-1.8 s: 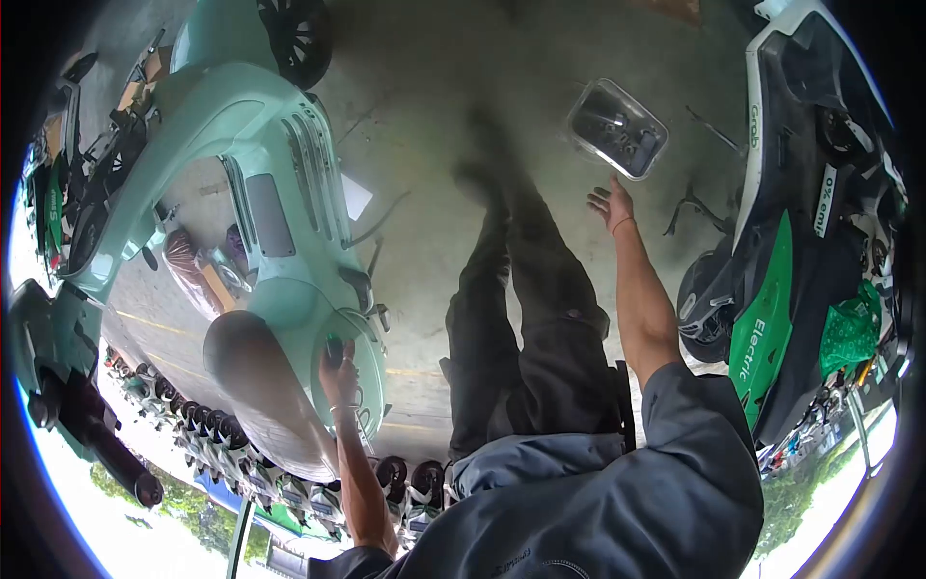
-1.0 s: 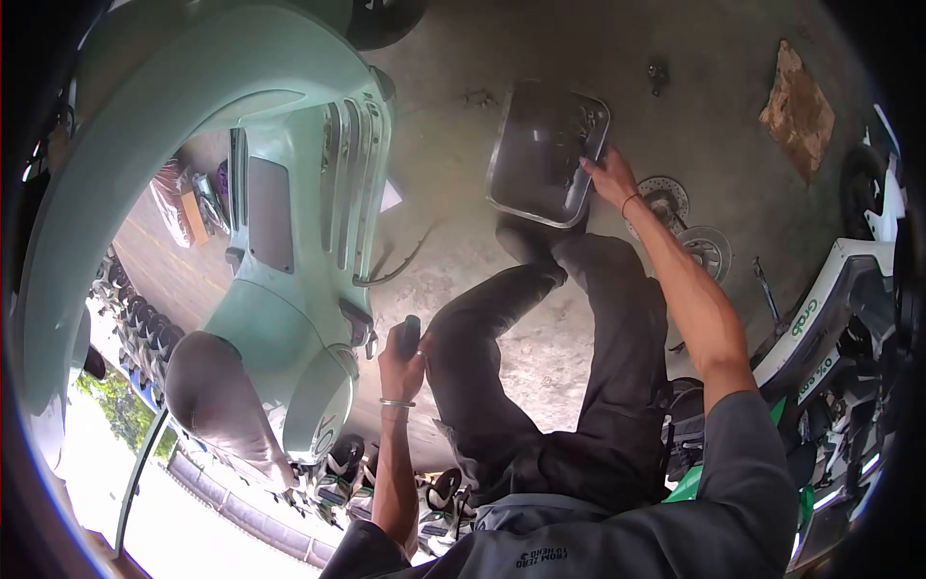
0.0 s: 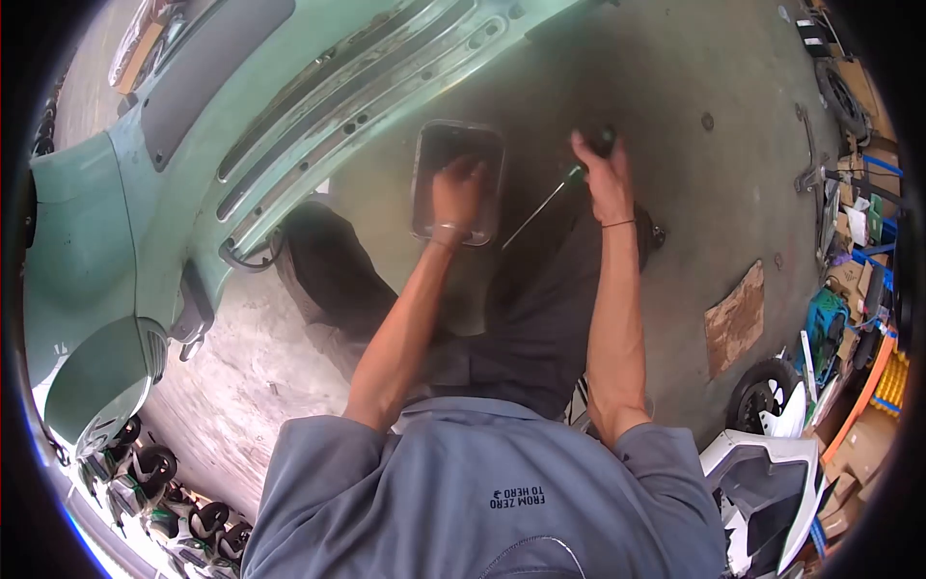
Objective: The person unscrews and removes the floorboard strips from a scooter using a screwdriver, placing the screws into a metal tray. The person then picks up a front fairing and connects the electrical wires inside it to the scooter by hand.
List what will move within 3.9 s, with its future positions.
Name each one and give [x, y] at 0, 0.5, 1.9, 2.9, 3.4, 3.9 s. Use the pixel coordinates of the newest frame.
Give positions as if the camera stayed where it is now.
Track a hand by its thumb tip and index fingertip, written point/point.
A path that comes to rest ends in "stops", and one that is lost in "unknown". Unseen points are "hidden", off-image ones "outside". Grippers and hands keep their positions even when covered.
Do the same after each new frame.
green and black screwdriver: [576, 174] [559, 190] [680, 203] hidden hidden outside
left hand: [487, 171]/[480, 157] [489, 165]/[484, 153] [412, 212]/[433, 192] [474, 44]/[465, 25] [463, 63]/[459, 40] [468, 69]/[458, 47]
right hand: [560, 139]/[570, 125] [566, 151]/[588, 140] [818, 210]/[843, 177] unknown

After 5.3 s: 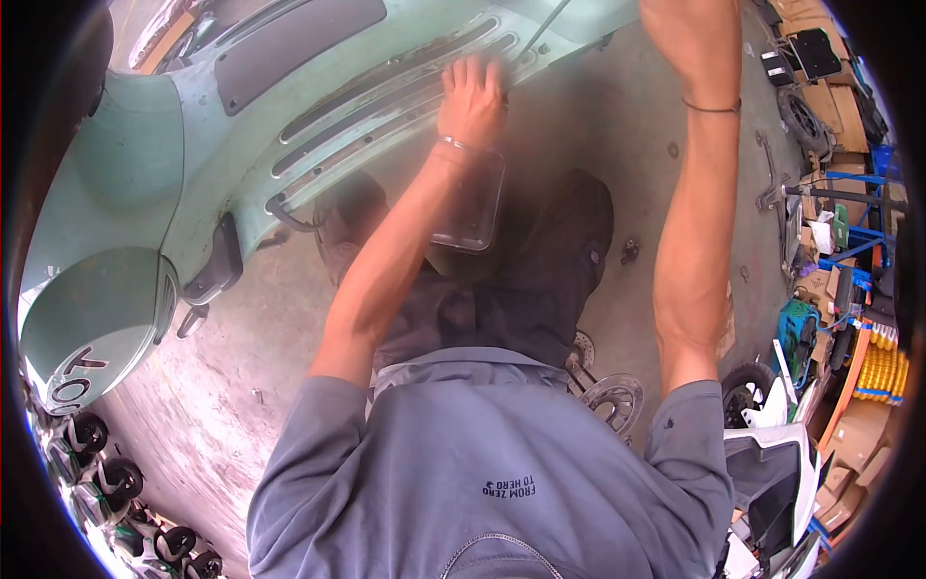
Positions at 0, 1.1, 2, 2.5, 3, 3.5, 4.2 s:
green and black screwdriver: [553, 17] [547, 13] outside outside outside outside outside

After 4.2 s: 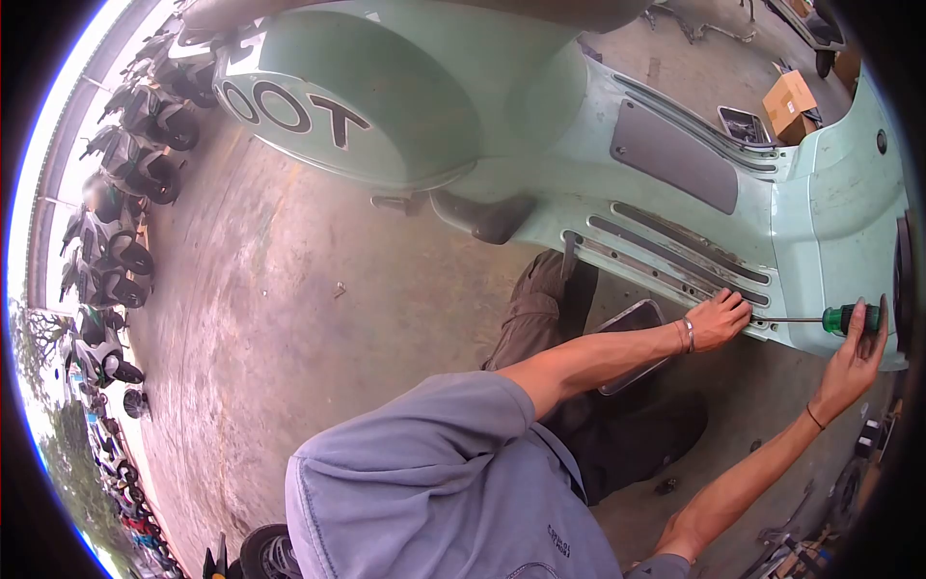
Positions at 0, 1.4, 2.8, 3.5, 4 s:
green and black screwdriver: [831, 320] [827, 319] [831, 319] [841, 336] [835, 331]

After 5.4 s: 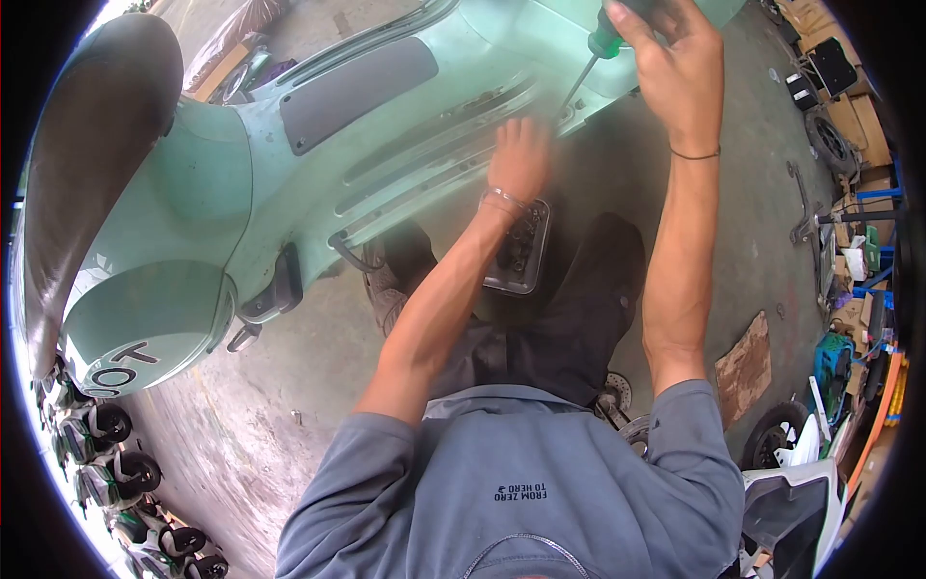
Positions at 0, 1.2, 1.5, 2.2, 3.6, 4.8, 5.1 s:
green and black screwdriver: [602, 45] [656, 103] [635, 98] [603, 84] [626, 315] stops
dark rubber floorboard strip: [359, 262] [359, 262] [359, 262] [359, 262] [378, 251] [402, 228] [411, 223]
left hand: [542, 154]/[543, 116] [540, 152]/[543, 115] [541, 151]/[542, 116] [545, 153]/[544, 117] [347, 258]/[335, 238] stops
right hand: [606, 3]/outside outside outside outside [376, 273]/[383, 243] [497, 212]/[495, 207] [433, 220]/[417, 232]

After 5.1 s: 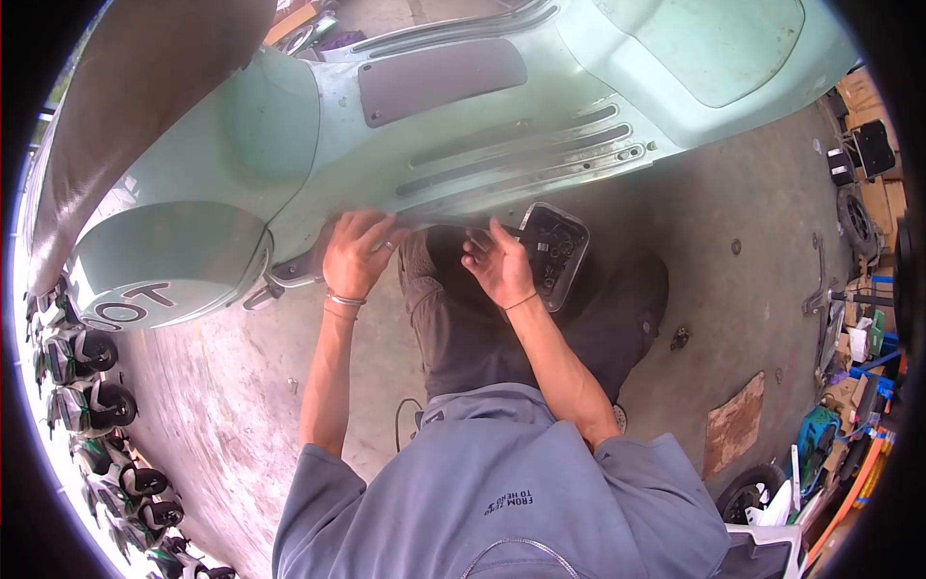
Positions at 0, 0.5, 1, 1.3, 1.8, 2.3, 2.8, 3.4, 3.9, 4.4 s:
dark rubber floorboard strip: [470, 221] [498, 171] [506, 176] [506, 175] [506, 167] [529, 170] [528, 182] [517, 184] [521, 181] [499, 187]
left hand: [402, 235]/[392, 218] [400, 240]/[388, 217] [402, 241]/[402, 214] [408, 240]/[416, 208] [424, 231]/[439, 199] [423, 232]/[441, 200] [495, 213]/[513, 181] [577, 187]/[600, 160] [581, 189]/[598, 169] [564, 191]/[574, 167]
right hand: [493, 223]/[473, 231] [498, 159]/[504, 160] [505, 169]/[518, 170] [508, 166]/[518, 164] [507, 159]/[523, 146] [558, 155]/[562, 156] [564, 167]/[593, 171] [638, 152]/[629, 165] [541, 114]/[543, 63] [553, 106]/[553, 66]

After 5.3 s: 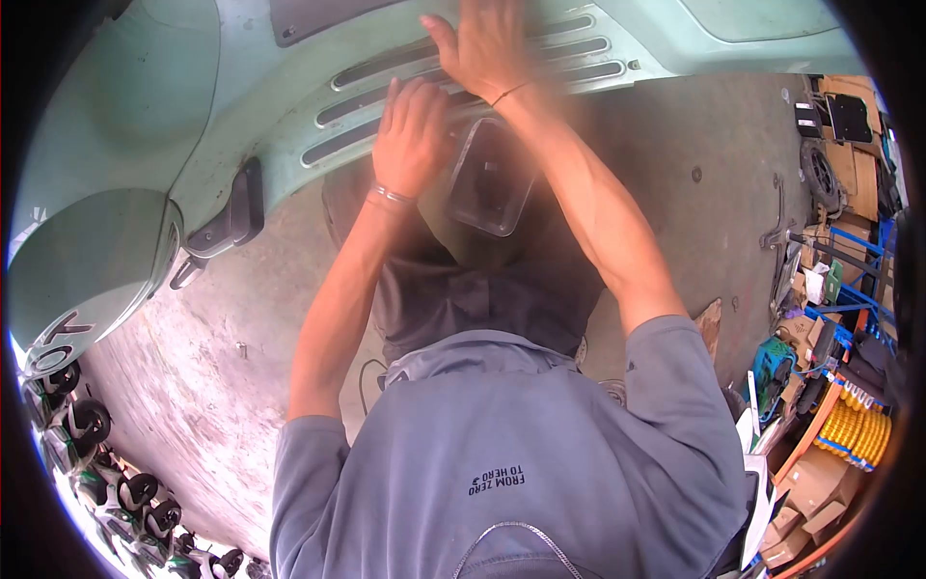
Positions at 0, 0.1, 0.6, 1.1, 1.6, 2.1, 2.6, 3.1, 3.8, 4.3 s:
dark rubber floorboard strip: [457, 100] [454, 100] [441, 104] [423, 112] [452, 101] [455, 101] [460, 102] [472, 97] stops
left hand: [456, 130]/[446, 96] [455, 128]/[442, 94] [361, 167]/[341, 133] [320, 171]/[285, 143] [353, 159]/[356, 114] [371, 155]/[383, 114] [370, 154]/[382, 115] [367, 156]/[389, 116] [392, 151]/[392, 112] [395, 138]/[378, 105]
right hand: [427, 20]/outside [423, 22]/outside [339, 65]/[360, 7] [255, 110]/[264, 43] [347, 53]/outside outside outside [596, 45]/[655, 35] [610, 66]/[626, 81] [587, 106]/[589, 115]

